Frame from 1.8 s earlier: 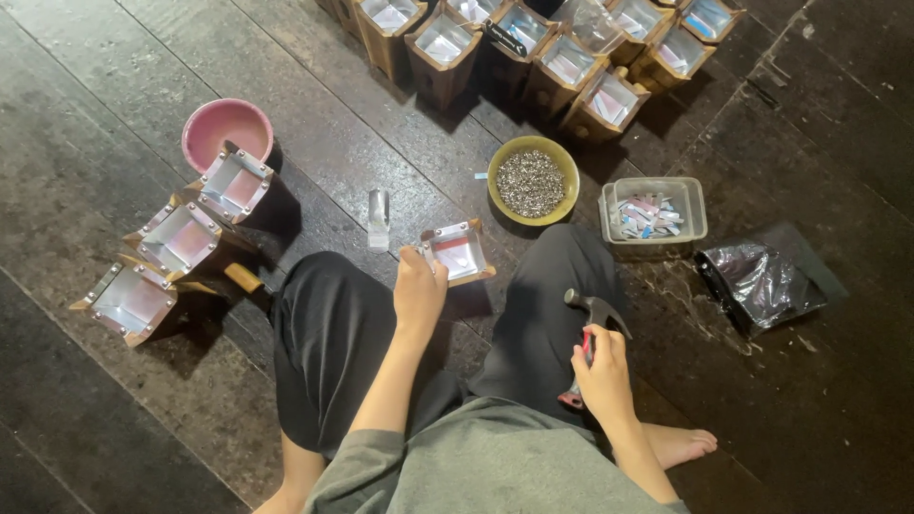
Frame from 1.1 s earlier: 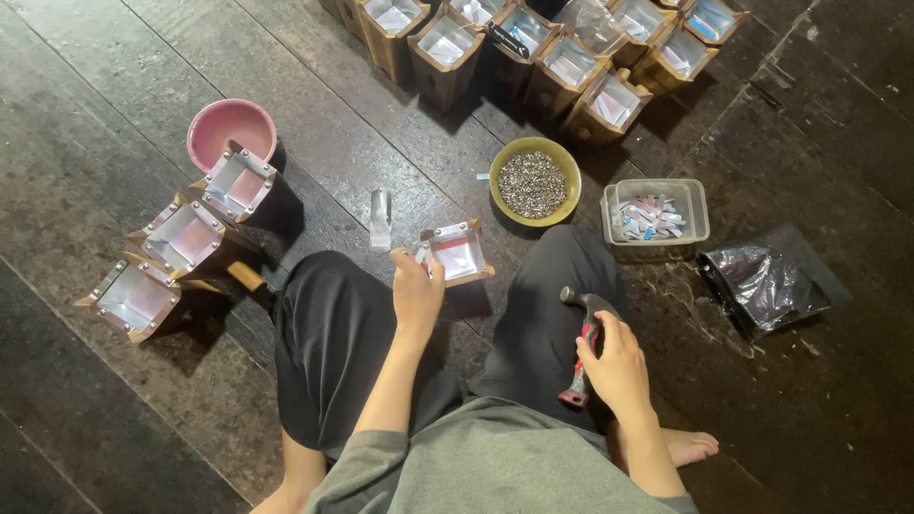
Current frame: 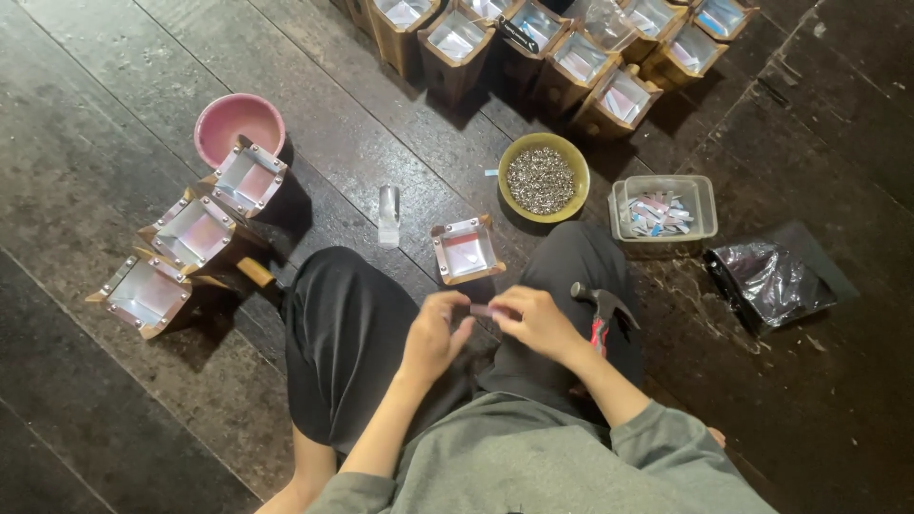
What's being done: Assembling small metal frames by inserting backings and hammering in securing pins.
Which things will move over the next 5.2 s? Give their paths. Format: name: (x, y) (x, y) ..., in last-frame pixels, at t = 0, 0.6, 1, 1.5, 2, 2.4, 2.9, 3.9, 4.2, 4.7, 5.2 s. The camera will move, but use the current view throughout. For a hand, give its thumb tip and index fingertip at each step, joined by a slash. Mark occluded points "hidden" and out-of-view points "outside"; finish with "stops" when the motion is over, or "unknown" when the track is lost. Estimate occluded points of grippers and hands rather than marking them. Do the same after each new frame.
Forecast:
claw hammer with red and black handle: (600, 328) (600, 328) (600, 328) (600, 328) (600, 328) (600, 328) (600, 328) (600, 328) (600, 328) (590, 310) (536, 248)
wooden frame box with metal lining: (466, 253) (471, 246) (470, 243) (477, 244) (455, 247) (457, 242) stops
small metal strip: (481, 310) (474, 272) (480, 266) (490, 265) (478, 248) (480, 244) (481, 244) (481, 246) (485, 244) hidden hidden
left hand: (470, 313)/(454, 320) (468, 282)/(458, 280) (477, 280)/(468, 277) (486, 275)/(478, 272) (484, 261)/(472, 260) (486, 251)/(466, 257) (475, 220)/(482, 217) (481, 223)/(482, 220) (486, 225)/(486, 218) (487, 231)/(493, 222) (484, 232)/(490, 223)
right hand: (495, 319)/(490, 309) (483, 277)/(483, 273) (493, 266)/(489, 265) (482, 260)/(512, 245) (473, 252)/(485, 221) (476, 246)/(489, 217) (475, 245)/(482, 235) (474, 244)/(481, 236) (528, 275)/(529, 264) (579, 327)/(580, 306) (534, 273)/(533, 236)

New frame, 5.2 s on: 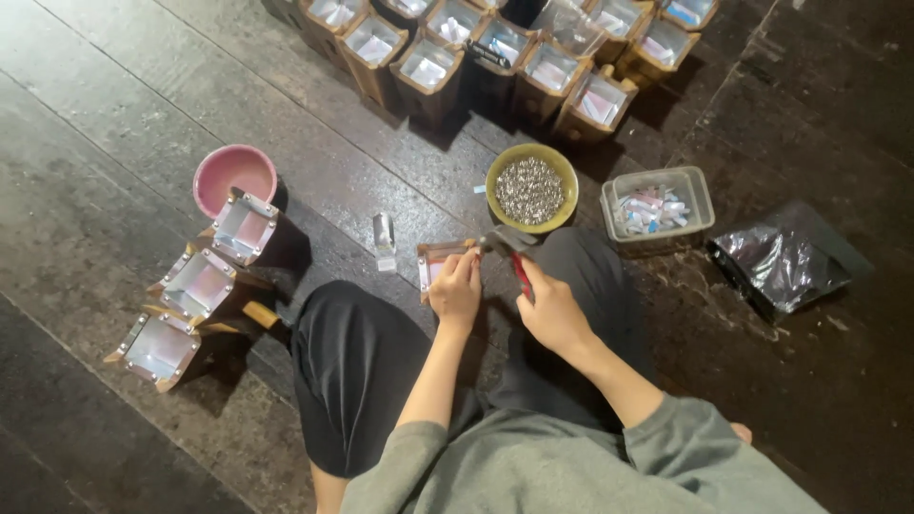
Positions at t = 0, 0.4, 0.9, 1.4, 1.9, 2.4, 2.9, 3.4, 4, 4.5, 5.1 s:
claw hammer with red and black handle: (523, 276) (518, 277) (607, 329) (596, 333) (596, 333) (596, 333) (596, 333) (596, 333) (596, 333) (596, 333) (537, 282)
left hand: (476, 262)/(480, 253) (477, 261)/(479, 252) (473, 267)/(467, 236) (477, 270)/(464, 243) stops
right hand: (525, 300)/(520, 263) (523, 296)/(523, 264) (601, 348)/(609, 327) (519, 283)/(522, 256) (492, 227)/(479, 233) (531, 200)/(531, 204) (524, 203)/(529, 203) (475, 255)/(479, 259) (472, 254)/(483, 262) (559, 302)/(590, 310) (532, 310)/(540, 278)

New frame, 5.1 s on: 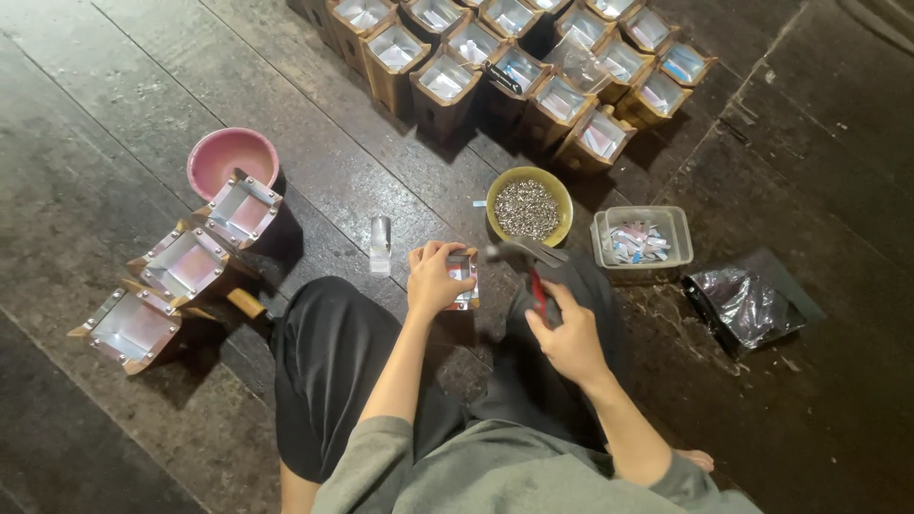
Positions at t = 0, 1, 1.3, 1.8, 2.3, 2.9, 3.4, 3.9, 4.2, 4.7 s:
claw hammer with red and black handle: (538, 290) (560, 311) (600, 331) (594, 332) (595, 336) (595, 336) (595, 336) (595, 336) (593, 331) (590, 323)
left hand: (474, 283)/(462, 252) (474, 282)/(458, 245) (436, 275)/(429, 250) (486, 268)/(490, 273) (520, 336)/(516, 296) (421, 294)/(421, 284) (416, 291)/(416, 282) (412, 276)/(415, 268) (426, 276)/(430, 272) (429, 281)/(434, 276)
right hand: (529, 317)/(538, 287) (549, 333)/(562, 303) (592, 346)/(592, 331) (609, 321)/(603, 312) (520, 323)/(515, 323) (438, 299)/(435, 284) (435, 299)/(430, 283) (444, 299)/(445, 276) (547, 318)/(558, 301) (582, 336)/(583, 321)

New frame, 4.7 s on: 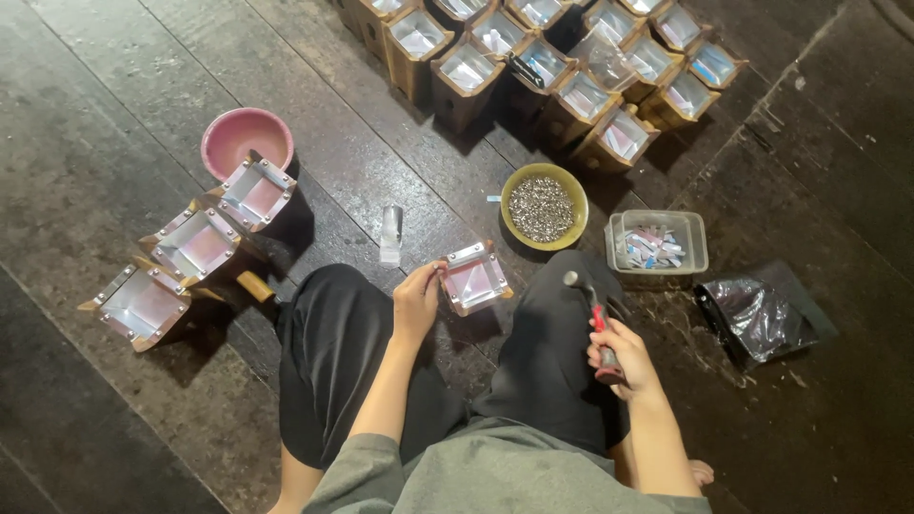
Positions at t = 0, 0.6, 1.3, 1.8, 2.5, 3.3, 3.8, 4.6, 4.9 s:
claw hammer with red and black handle: (598, 323) (483, 297) (547, 301) (597, 341) (567, 334) stops
left hand: (439, 272)/(444, 267) (443, 270)/(447, 267) (446, 274)/(448, 261) (450, 271)/(444, 254) (445, 262)/(443, 265) (434, 265)/(417, 266) (445, 272)/(419, 268) (449, 276)/(421, 267) (454, 299)/(438, 273)
right hand: (589, 335)/(591, 320) (489, 317)/(479, 284) (542, 327)/(547, 295) (589, 365)/(605, 350) (534, 212)/(537, 209) (543, 214)/(549, 211) (549, 203)/(542, 202) (502, 221)/(498, 213) (481, 237)/(477, 222)

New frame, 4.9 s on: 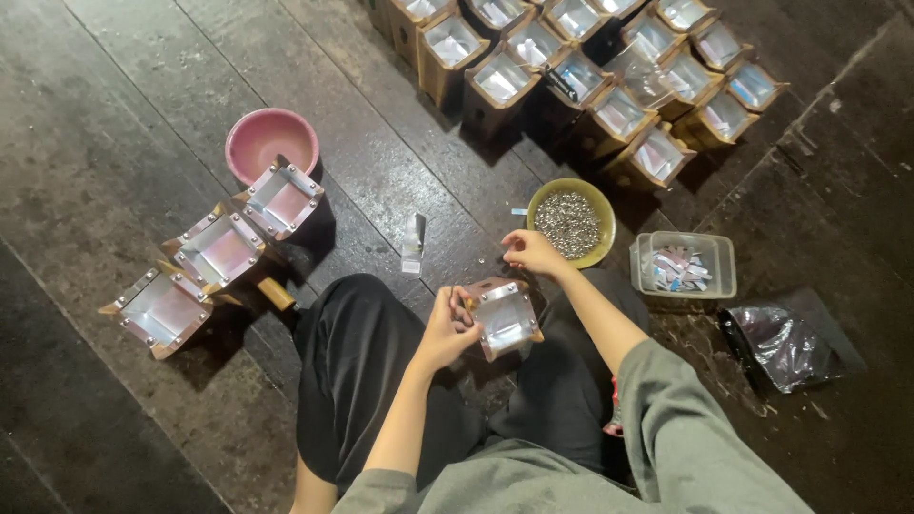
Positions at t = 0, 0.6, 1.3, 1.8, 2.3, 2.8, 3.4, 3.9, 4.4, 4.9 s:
claw hammer with red and black handle: (615, 393) (615, 393) (615, 393) (615, 393) (615, 393) (593, 354) (524, 336) (554, 345) (601, 367) (611, 348)
wooden frame box with metal lining: (504, 318) (505, 316) (493, 309) (492, 311) (499, 310) (503, 309) (497, 311) (501, 309) (482, 301) (482, 285)
left hand: (481, 327)/(466, 300) (481, 323)/(463, 298) (478, 315)/(451, 300) (481, 317)/(455, 298) (477, 314)/(449, 298) (509, 349)/(460, 303) (507, 340)/(461, 298) (508, 340)/(463, 298) (476, 304)/(475, 297) (476, 291)/(475, 285)
right hand: (507, 260)/(503, 243) (489, 262)/(495, 265) (489, 292)/(481, 284) (471, 296)/(474, 299) (551, 324)/(569, 332) (575, 364)/(578, 351) (521, 340)/(519, 328) (549, 357)/(552, 328) (582, 375)/(603, 355) (590, 354)/(590, 365)

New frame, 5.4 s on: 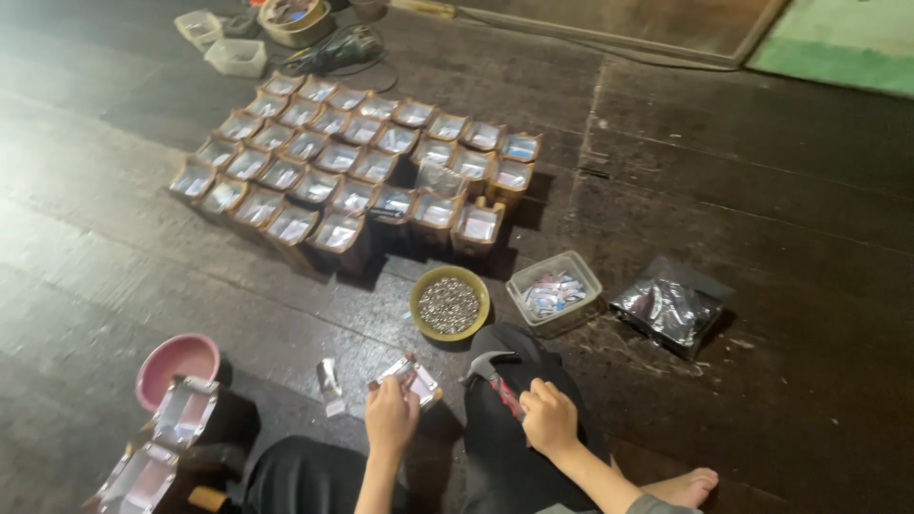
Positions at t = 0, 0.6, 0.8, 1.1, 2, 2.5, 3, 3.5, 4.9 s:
claw hammer with red and black handle: (506, 394) (525, 399) (529, 402) (525, 403) (513, 406) stops
wooden frame box with metal lining: (408, 385) (407, 383) (403, 384) (393, 387) (396, 393) (394, 393) (392, 394) (385, 388) (381, 386)
left hand: (409, 395)/(403, 389) (413, 407)/(411, 397) (415, 409)/(406, 401) (413, 413)/(402, 413) (408, 431)/(386, 419) (404, 427)/(393, 424) (419, 415)/(405, 422) (383, 381)/(392, 380) (397, 363)/(396, 359)
right hand: (527, 402)/(529, 410) (536, 423)/(546, 421) (538, 429)/(547, 419) (468, 405)/(463, 376) (427, 409)/(425, 400) (422, 412)/(424, 403) (415, 397)/(423, 374) (409, 381)/(408, 356) (403, 380)/(403, 353)

